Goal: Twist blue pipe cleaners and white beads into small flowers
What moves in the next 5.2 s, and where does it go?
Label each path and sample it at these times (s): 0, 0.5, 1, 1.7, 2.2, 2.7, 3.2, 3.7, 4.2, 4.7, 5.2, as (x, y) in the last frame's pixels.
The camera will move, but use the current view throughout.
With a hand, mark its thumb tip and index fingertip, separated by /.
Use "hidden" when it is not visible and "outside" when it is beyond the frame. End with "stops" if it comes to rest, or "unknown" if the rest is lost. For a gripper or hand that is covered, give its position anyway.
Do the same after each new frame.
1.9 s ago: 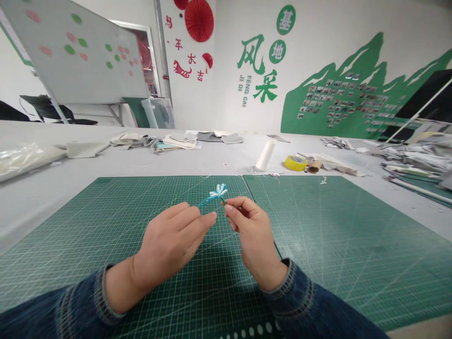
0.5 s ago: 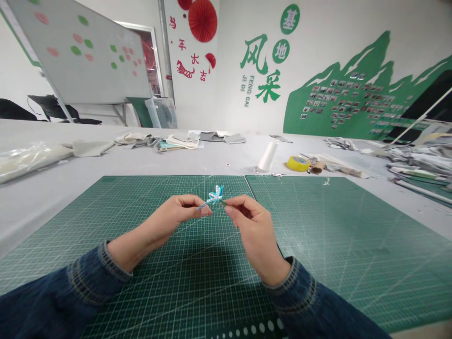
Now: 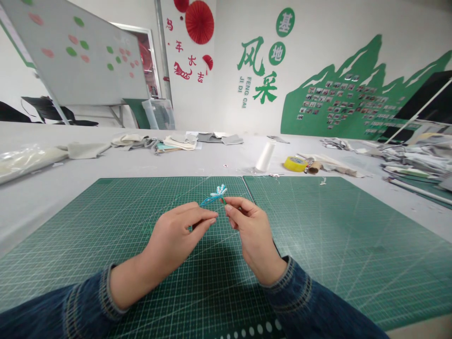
blue and white beaded flower on a green stem: (220, 193) (208, 207) (192, 227) (223, 193) (210, 203) (196, 221) (221, 193) (215, 200) (199, 218) (204, 210) (219, 194)
left hand: (212, 219)/(218, 218) (201, 211)/(207, 208) (198, 202)/(200, 206) (209, 221)/(217, 215) (203, 213)/(211, 210) (198, 199)/(201, 203) (212, 216)/(215, 225) (208, 220)/(214, 218) (199, 201)/(201, 200) (206, 210)/(209, 217) (216, 220)/(220, 226)
right hand: (226, 206)/(223, 201) (225, 213)/(213, 212) (211, 222)/(199, 226) (228, 205)/(227, 200) (227, 209)/(217, 209) (213, 220)/(203, 222) (227, 206)/(226, 202) (230, 207)/(221, 208) (219, 219)/(207, 220) (221, 212)/(213, 214) (225, 207)/(223, 201)

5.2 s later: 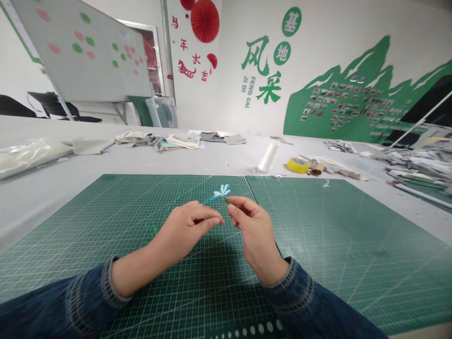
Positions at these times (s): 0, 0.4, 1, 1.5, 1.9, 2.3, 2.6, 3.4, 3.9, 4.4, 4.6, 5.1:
blue and white beaded flower on a green stem: (222, 193) (218, 198) (205, 215) (207, 208) (222, 194) (218, 198) (214, 202) (199, 223) (224, 192) (217, 197) (211, 204) (200, 222)
left hand: (219, 219)/(224, 225) (215, 220)/(217, 220) (205, 205)/(205, 205) (206, 211)/(205, 213) (217, 219)/(215, 223) (212, 228)/(218, 222) (206, 216)/(214, 210) (203, 208)/(202, 209) (216, 213)/(213, 217) (211, 222)/(217, 217) (209, 220)/(216, 215) (205, 207)/(206, 210)
right hand: (228, 206)/(226, 200) (229, 208)/(222, 205) (223, 217)/(212, 214) (221, 214)/(215, 214) (227, 207)/(225, 204) (232, 208)/(225, 209) (232, 210)/(220, 208) (217, 219)/(207, 223) (228, 207)/(228, 204) (225, 209)/(225, 209) (228, 211)/(219, 215) (220, 220)/(209, 224)

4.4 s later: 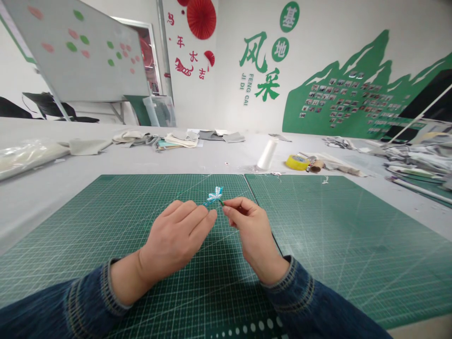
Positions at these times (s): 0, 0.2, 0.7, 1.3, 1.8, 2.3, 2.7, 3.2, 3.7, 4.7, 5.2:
blue and white beaded flower on a green stem: (216, 196) (210, 203) (198, 221) (213, 199) (220, 194) (209, 210) (196, 222) (213, 198) (221, 191) (193, 226) (216, 196)
left hand: (209, 221)/(216, 216) (208, 219)/(215, 214) (204, 206)/(204, 209) (212, 213)/(210, 216) (215, 221)/(219, 219) (204, 208)/(208, 205) (201, 201)/(201, 205) (212, 215)/(211, 218) (217, 219)/(221, 221) (203, 208)/(204, 212) (215, 212)/(215, 217)
right hand: (224, 208)/(224, 207) (227, 210)/(218, 213) (219, 219)/(208, 222) (222, 210)/(222, 209) (226, 206)/(228, 206) (226, 213)/(215, 215) (217, 219)/(205, 225) (221, 210)/(223, 209) (226, 204)/(230, 207) (214, 222)/(207, 230) (223, 209)/(226, 209)

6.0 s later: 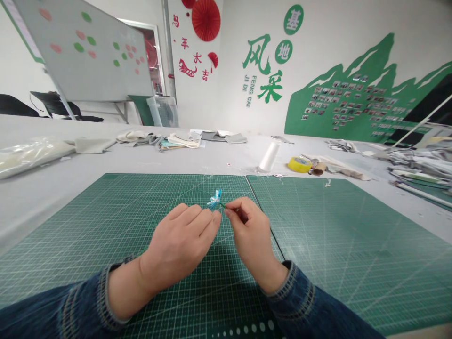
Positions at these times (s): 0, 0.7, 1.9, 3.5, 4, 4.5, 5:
blue and white beaded flower on a green stem: (216, 200) (195, 226) (217, 200) (233, 187) (225, 192) stops
left hand: (216, 223)/(218, 219) (206, 207)/(205, 212) (207, 198)/(214, 197) unknown
right hand: (230, 210)/(227, 215) (213, 225)/(209, 230) (234, 206)/(224, 205) (241, 198)/(239, 194) (232, 203)/(231, 200) stops

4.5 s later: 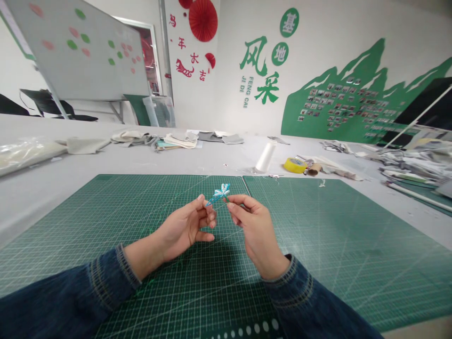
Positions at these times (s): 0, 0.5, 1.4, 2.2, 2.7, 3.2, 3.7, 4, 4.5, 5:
blue and white beaded flower on a green stem: (222, 192) (224, 192) (217, 196) (221, 194) (214, 200) (200, 219) (197, 217) (219, 195) (211, 204) (215, 197)
left hand: (204, 196)/(210, 210) (181, 182)/(188, 195) (205, 200)/(218, 207) (216, 217)/(221, 220) (209, 222)/(217, 212) (203, 211)/(204, 212) (207, 216)/(205, 220) (217, 213)/(212, 220) (215, 211)/(213, 218) (218, 216)/(212, 223)
right hand: (228, 203)/(227, 200) (229, 205)/(229, 201) (223, 208)/(222, 205) (226, 206)/(225, 203) (227, 210)/(225, 205) (217, 219)/(211, 224) (213, 220)/(212, 223) (223, 207)/(226, 209) (223, 212)/(222, 213) (226, 208)/(225, 202)

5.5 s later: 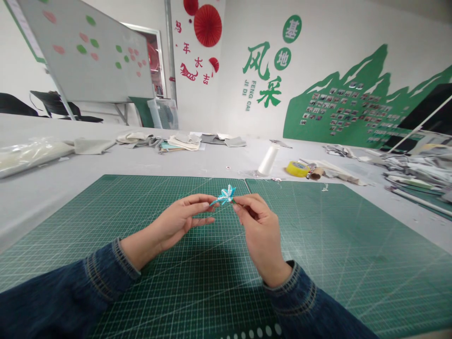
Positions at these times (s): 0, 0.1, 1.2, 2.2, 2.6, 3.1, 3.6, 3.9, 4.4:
blue and white beaded flower on a green stem: (227, 196) (229, 195) (233, 192) (228, 195) (226, 196) (229, 194) (224, 198) (222, 200) (258, 180)
left hand: (210, 204)/(216, 202) (206, 198)/(211, 198) (188, 226)/(192, 231) (207, 196)/(206, 205) (219, 209)/(222, 216) (222, 219)/(225, 225) (209, 224)/(222, 223) (211, 215)/(214, 219) (174, 234)/(178, 242)
right hand: (236, 205)/(230, 202) (238, 204)/(232, 202) (240, 203)/(235, 199) (232, 207)/(229, 203) (230, 208)/(228, 204) (232, 207)/(231, 204) (233, 208)/(228, 207) (234, 209)/(227, 208) (260, 192)/(258, 188)

